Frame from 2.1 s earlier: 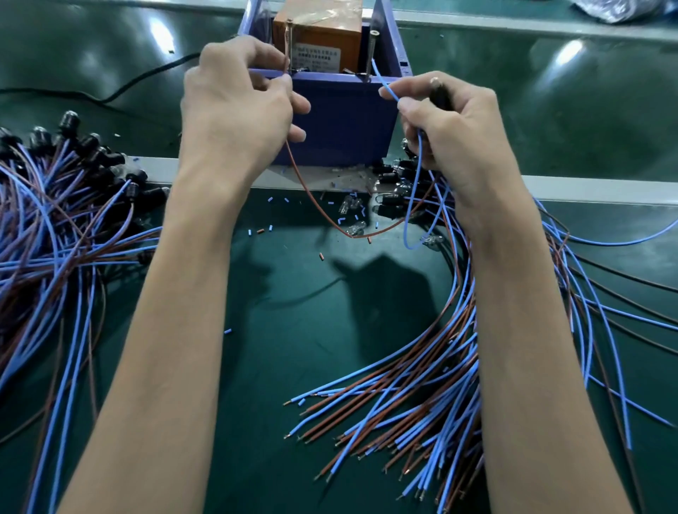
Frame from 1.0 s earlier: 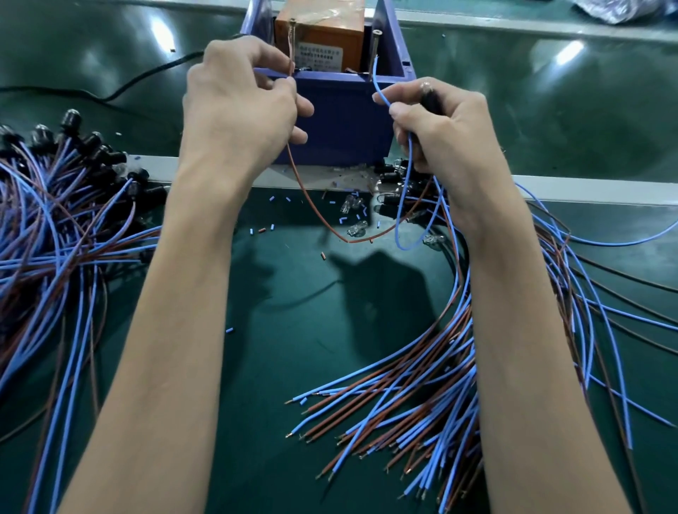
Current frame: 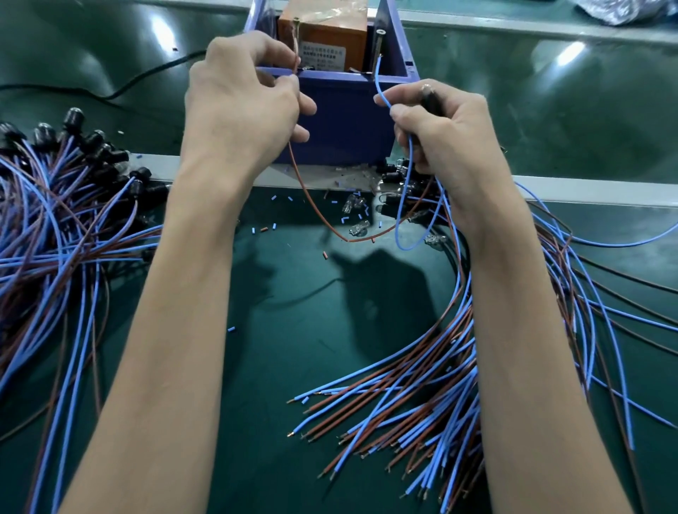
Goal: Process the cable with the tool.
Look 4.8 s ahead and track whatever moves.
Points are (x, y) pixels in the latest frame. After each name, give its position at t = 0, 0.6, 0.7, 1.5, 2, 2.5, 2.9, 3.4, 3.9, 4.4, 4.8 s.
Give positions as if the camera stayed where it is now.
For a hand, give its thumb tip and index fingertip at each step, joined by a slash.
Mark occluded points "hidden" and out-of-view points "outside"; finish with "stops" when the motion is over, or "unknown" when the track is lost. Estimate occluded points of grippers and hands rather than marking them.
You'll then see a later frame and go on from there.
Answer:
blue and brown cable with black bulb socket: (404, 201) (400, 201) (400, 201) (406, 202) (427, 206) (401, 202) (387, 206) (389, 221) (463, 194) (481, 268) (484, 259)
blue and brown cable with black bulb socket: hidden hidden hidden hidden hidden hidden hidden hidden (132, 235) (132, 235) (91, 245)
left hand: (283, 77)/(300, 62) (284, 76)/(301, 61) (283, 77)/(300, 62) (293, 86)/(317, 70) (341, 81)/(357, 85) (262, 86)/(281, 71) (267, 96)/(291, 77) (309, 96)/(323, 67) (512, 231)/(420, 267) (468, 319)/(416, 299) (235, 243)/(231, 220)
right hand: (393, 111)/(376, 103) (391, 111)/(373, 103) (391, 112)/(372, 105) (393, 114)/(373, 107) (402, 87)/(380, 81) (421, 98)/(401, 90) (433, 93)/(416, 102) (417, 90)/(396, 113) outside/(530, 65) (456, 174)/(457, 171) (462, 148)/(474, 149)

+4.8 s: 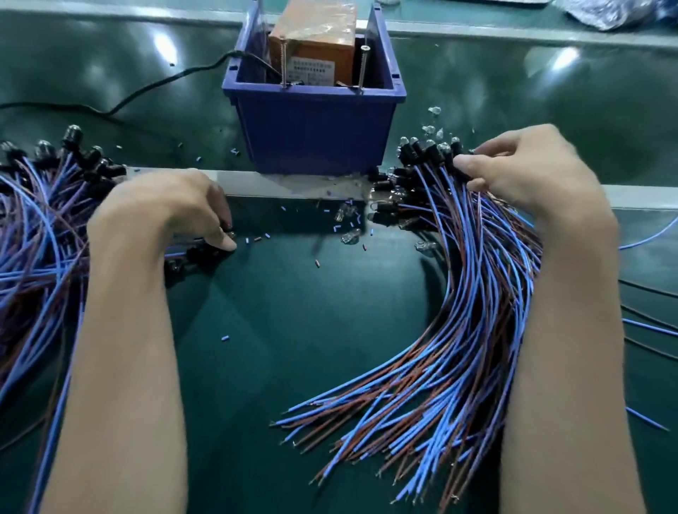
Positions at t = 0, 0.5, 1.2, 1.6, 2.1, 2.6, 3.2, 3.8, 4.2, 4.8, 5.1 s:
blue and brown cable with black bulb socket: (85, 260) (209, 201) (352, 128) (344, 164) (388, 257) (378, 271) (380, 271) (363, 218) (354, 234) stops
left hand: (229, 253)/(225, 230) (315, 147)/(305, 133) (302, 112)/(358, 124) unknown
right hand: (449, 156)/(461, 157) (373, 147)/(377, 127) (495, 6)/(452, 37) (506, 31)/(470, 64) (409, 81)/(405, 91) (377, 126)/(389, 115) (379, 118)/(390, 123) (429, 108)/(416, 95) (391, 120)/(373, 97) (396, 121)/(376, 104) (393, 122)/(372, 105)

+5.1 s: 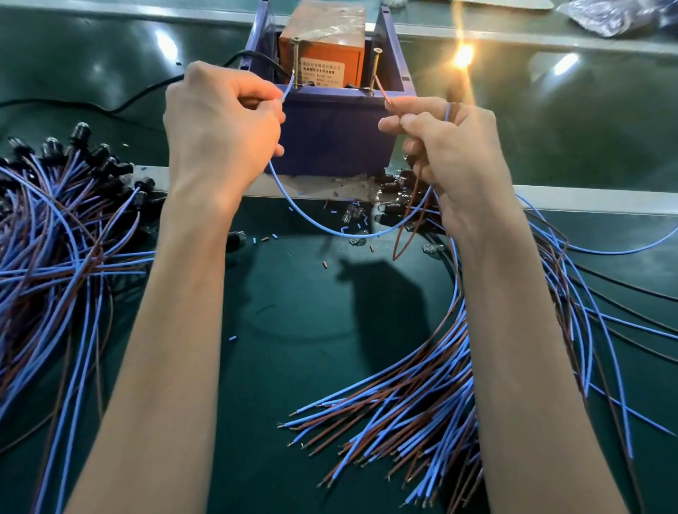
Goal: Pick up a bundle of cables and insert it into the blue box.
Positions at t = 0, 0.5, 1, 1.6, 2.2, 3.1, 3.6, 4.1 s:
blue and brown cable with black bulb socket: (376, 234) (376, 235) (345, 238) (429, 217) (474, 277) hidden hidden hidden
blue and brown cable with black bulb socket: (138, 255) (138, 255) (138, 255) (138, 255) (178, 246) (291, 147) (357, 123) (381, 177)
left hand: (274, 95)/(292, 90) (276, 98)/(292, 91) (296, 129)/(252, 79) (423, 246)/(409, 262) (251, 255)/(237, 230) (424, 31)/(450, 145) unknown
right hand: (405, 123)/(385, 106) (404, 127)/(386, 112) (415, 88)/(380, 163) (511, 93)/(501, 88) (451, 168)/(465, 166) (426, 35)/(394, 91) (541, 20)/(514, 57) (520, 28)/(490, 63)

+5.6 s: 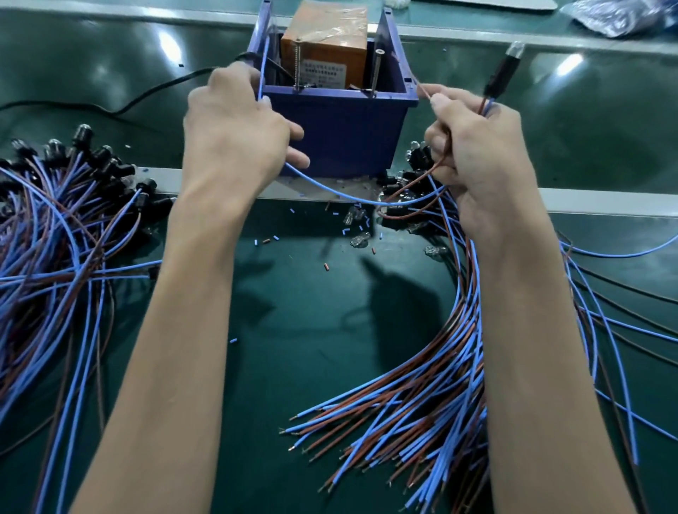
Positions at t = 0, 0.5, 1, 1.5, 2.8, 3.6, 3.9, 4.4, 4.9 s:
blue and brown cable with black bulb socket: (381, 203) (381, 216) (384, 222) (390, 229) (402, 218) (400, 202) (400, 206) (378, 209) (435, 199)
left hand: (254, 96)/(275, 77) (261, 123)/(284, 98) (271, 120)/(300, 101) (283, 120)/(315, 107) (272, 124)/(303, 108) (249, 86)/(287, 98) (258, 91)/(297, 96) (387, 158)/(386, 95) (435, 205)/(415, 245)
right hand: (435, 104)/(414, 92) (414, 103)/(397, 104) (414, 111)/(394, 108) (409, 113)/(387, 111) (443, 112)/(422, 109) (447, 112)/(425, 108) (450, 106)/(422, 108) (463, 41)/(415, 111) (484, 75)/(492, 78)

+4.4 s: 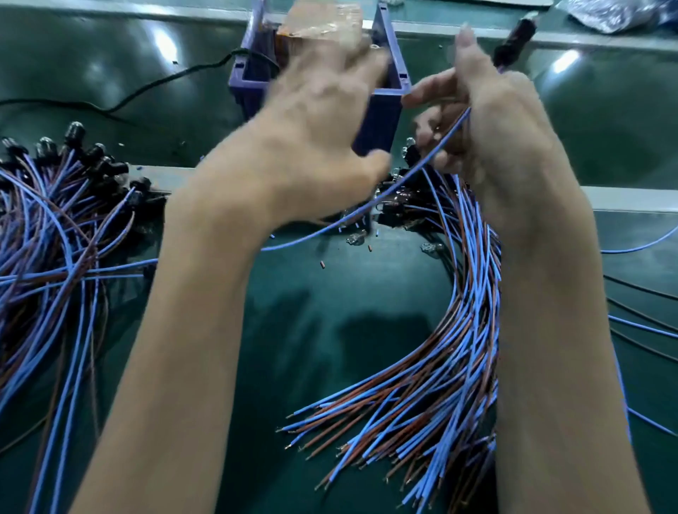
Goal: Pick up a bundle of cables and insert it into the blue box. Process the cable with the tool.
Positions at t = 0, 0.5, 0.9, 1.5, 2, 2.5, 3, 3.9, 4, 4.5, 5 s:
blue and brown cable with black bulb socket: (371, 203) (426, 191) (444, 284) (456, 283) hidden hidden hidden hidden hidden hidden hidden
blue and brown cable with black bulb socket: (106, 269) (106, 269) (106, 269) (142, 262) (303, 227) (283, 219) (355, 80) (366, 165) (371, 181) (401, 220) (404, 223)
left hand: (381, 153)/(380, 89) (430, 200)/(410, 241) (441, 323)/(402, 317) (204, 268)/(209, 243) (419, 154)/(424, 120) (423, 125)/(391, 185) (315, 10)/(330, 82) (292, 106)/(312, 57) (314, 78)/(329, 71) (397, 98)/(401, 127) (402, 106)/(398, 132)
right hand: (457, 34)/(408, 105) (478, 69)/(486, 72) (435, 197)/(442, 192) (440, 135)/(461, 148) (346, 184)/(332, 152) (381, 132)/(383, 132) (512, 14)/(473, 64) (469, 70)/(438, 83) (455, 72)/(425, 89) (417, 64)/(403, 96) (402, 87)/(413, 96)

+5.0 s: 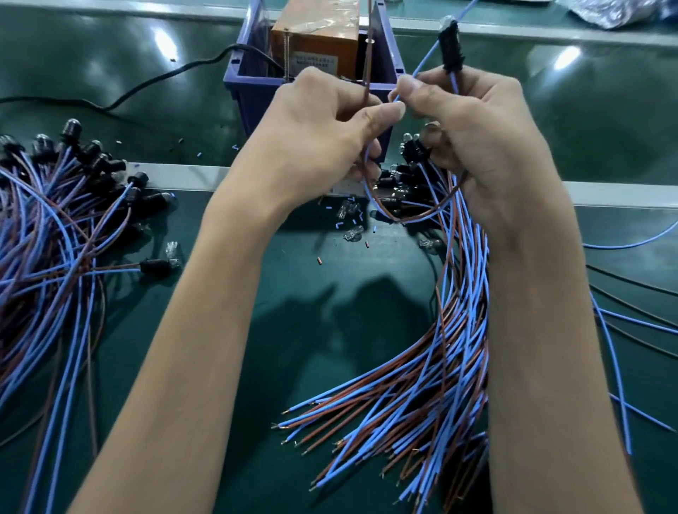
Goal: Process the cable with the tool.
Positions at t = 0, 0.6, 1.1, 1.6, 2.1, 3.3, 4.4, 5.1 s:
blue and brown cable with black bulb socket: (397, 218) (409, 178) (400, 174) (403, 181) (406, 185) (416, 191) (420, 196) (420, 199)
left hand: (398, 102)/(394, 128) (322, 70)/(336, 33) (261, 67)/(282, 35) (259, 76)/(273, 89) (259, 78)/(280, 72) (282, 86)/(293, 69) (280, 95)/(310, 73) (283, 93)/(313, 69)
right hand: (397, 83)/(409, 92) (441, 77)/(416, 77) (439, 86)/(425, 74) (426, 92)/(409, 82) (423, 93)/(404, 84) (434, 97)/(410, 91) stops

